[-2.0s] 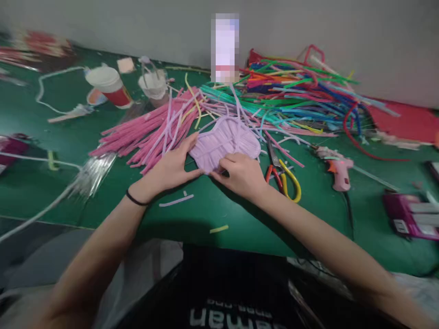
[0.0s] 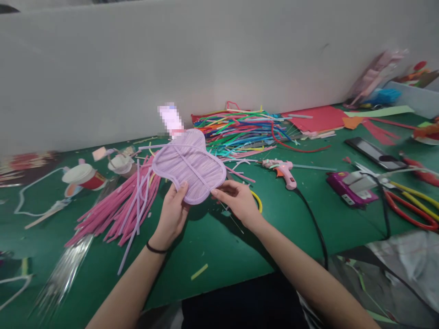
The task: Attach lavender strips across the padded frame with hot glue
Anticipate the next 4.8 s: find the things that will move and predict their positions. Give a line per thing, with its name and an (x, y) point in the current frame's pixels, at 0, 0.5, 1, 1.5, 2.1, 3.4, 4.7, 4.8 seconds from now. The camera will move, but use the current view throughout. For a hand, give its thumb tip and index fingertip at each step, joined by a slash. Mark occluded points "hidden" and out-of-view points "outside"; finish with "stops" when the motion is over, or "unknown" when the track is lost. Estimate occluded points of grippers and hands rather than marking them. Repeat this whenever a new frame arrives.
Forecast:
lavender padded pipe-cleaner frame: (189, 166) (177, 170) (173, 169) (174, 170) (174, 170) (191, 179) (179, 174) (180, 174)
left hand: (190, 182)/(189, 174) (198, 190)/(188, 174) (198, 191)/(187, 174) (199, 191)/(186, 173) (199, 193)/(185, 174) (202, 202)/(197, 183) (194, 191)/(185, 174) (195, 192)/(185, 174)
right hand: (210, 193)/(214, 191) (206, 200)/(210, 200) (209, 196)/(211, 200) (212, 191)/(213, 195) (218, 185)/(217, 189) (224, 182)/(223, 188) (205, 206)/(205, 203) (205, 206)/(205, 203)

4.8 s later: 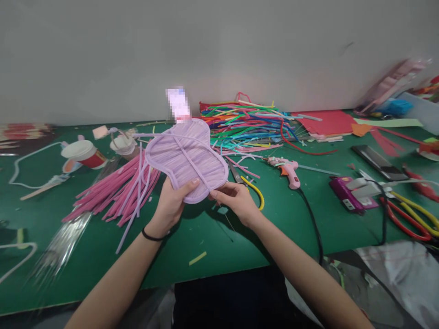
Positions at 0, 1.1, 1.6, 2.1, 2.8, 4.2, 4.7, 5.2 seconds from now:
lavender padded pipe-cleaner frame: (187, 160) (188, 160) (185, 158) (186, 159) (186, 158) (211, 183) stops
left hand: (201, 180)/(191, 162) (204, 182)/(194, 164) (203, 182)/(192, 164) (202, 181)/(192, 164) (204, 182)/(192, 164) (207, 205)/(207, 180) stops
right hand: (210, 195)/(209, 192) (211, 194)/(209, 194) (210, 194)/(209, 193) (210, 190)/(212, 191) (214, 186)/(215, 194) (248, 152)/(235, 138) (248, 155)/(233, 147) (246, 155)/(232, 147)

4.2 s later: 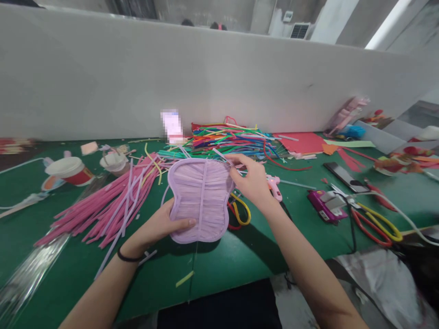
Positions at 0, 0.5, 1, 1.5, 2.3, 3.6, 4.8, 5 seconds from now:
lavender padded pipe-cleaner frame: (201, 199) (202, 201) (201, 200) (201, 198) (188, 206) (191, 204) stops
pink hot glue gun: (273, 185) (273, 185) (273, 185) (273, 185) (273, 185) (228, 190) stops
left hand: (196, 221)/(197, 197) (197, 223)/(197, 197) (197, 221)/(197, 198) (193, 210)/(194, 193) (177, 200)/(172, 193) (196, 199)/(193, 199) stops
right hand: (234, 170)/(223, 158) (234, 173)/(221, 166) (233, 172)/(220, 165) (248, 173)/(244, 180) (287, 194)/(284, 199) (230, 200)/(234, 190) (233, 197)/(236, 188) (236, 197)/(238, 188)

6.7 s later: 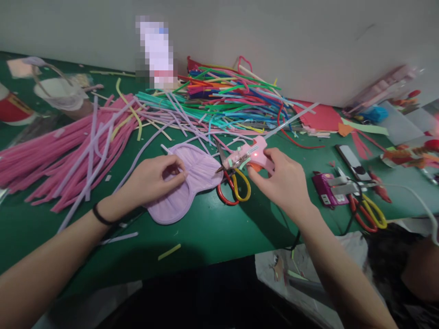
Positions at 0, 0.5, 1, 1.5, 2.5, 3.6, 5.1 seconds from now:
lavender padded pipe-cleaner frame: (184, 180) (180, 193) stops
pink hot glue gun: (252, 155) (249, 176) (251, 173) (253, 166) (250, 156) (240, 150) (248, 157)
left hand: (188, 176)/(181, 175) (186, 189)/(181, 185) stops
right hand: (251, 167)/(259, 157) (252, 187)/(256, 177) (255, 183)/(259, 176) (258, 177)/(261, 169) (253, 166)/(259, 158) (243, 161)/(248, 151) (251, 167)/(255, 158)

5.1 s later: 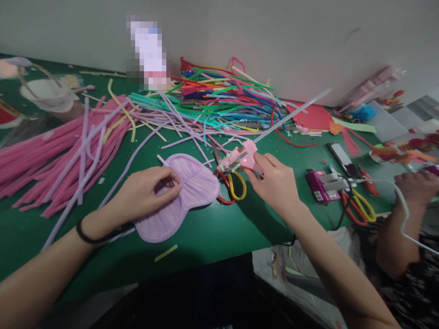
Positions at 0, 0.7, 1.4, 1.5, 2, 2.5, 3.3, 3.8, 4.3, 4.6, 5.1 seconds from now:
pink hot glue gun: (243, 157) (249, 162) (250, 162) (250, 163) (247, 159) (243, 158) (250, 163) (250, 168) (274, 154) (267, 170) (267, 170)
right hand: (246, 167)/(250, 158) (252, 172)/(256, 163) (252, 173)/(258, 162) (252, 173)/(258, 163) (250, 170)/(254, 162) (246, 167)/(250, 158) (251, 174)/(256, 165) (252, 177)/(257, 169) (274, 156)/(282, 164) (224, 157)/(220, 149) (182, 169)/(164, 169)

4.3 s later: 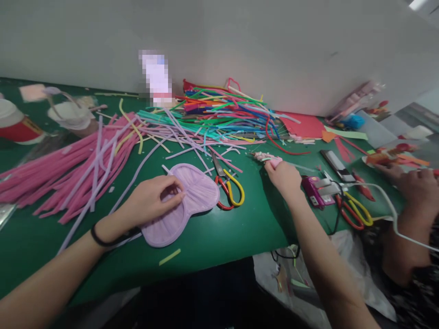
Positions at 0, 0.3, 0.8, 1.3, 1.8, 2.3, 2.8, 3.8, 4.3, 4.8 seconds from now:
lavender padded pipe-cleaner frame: (180, 202) (180, 201) (179, 202) (176, 200) (167, 210) (168, 208) (167, 208) (169, 204) stops
pink hot glue gun: (270, 162) (258, 176) stops
left hand: (185, 195)/(181, 193) (186, 192)/(183, 193) (181, 194)/(184, 194) (183, 238)/(184, 205) (170, 236)/(172, 223) (168, 234)/(168, 234) (170, 232)/(168, 234) (167, 232)/(179, 230) (171, 229)/(174, 223) (174, 227)/(175, 227)
right hand: (270, 163)/(279, 171) (223, 165)/(219, 159) (185, 177)/(169, 178) (203, 189)/(200, 185) (196, 203)/(202, 201) (204, 215)/(202, 216) (206, 237)/(201, 235) (219, 237)/(203, 239) (223, 225)/(206, 234) (221, 225)/(204, 234)

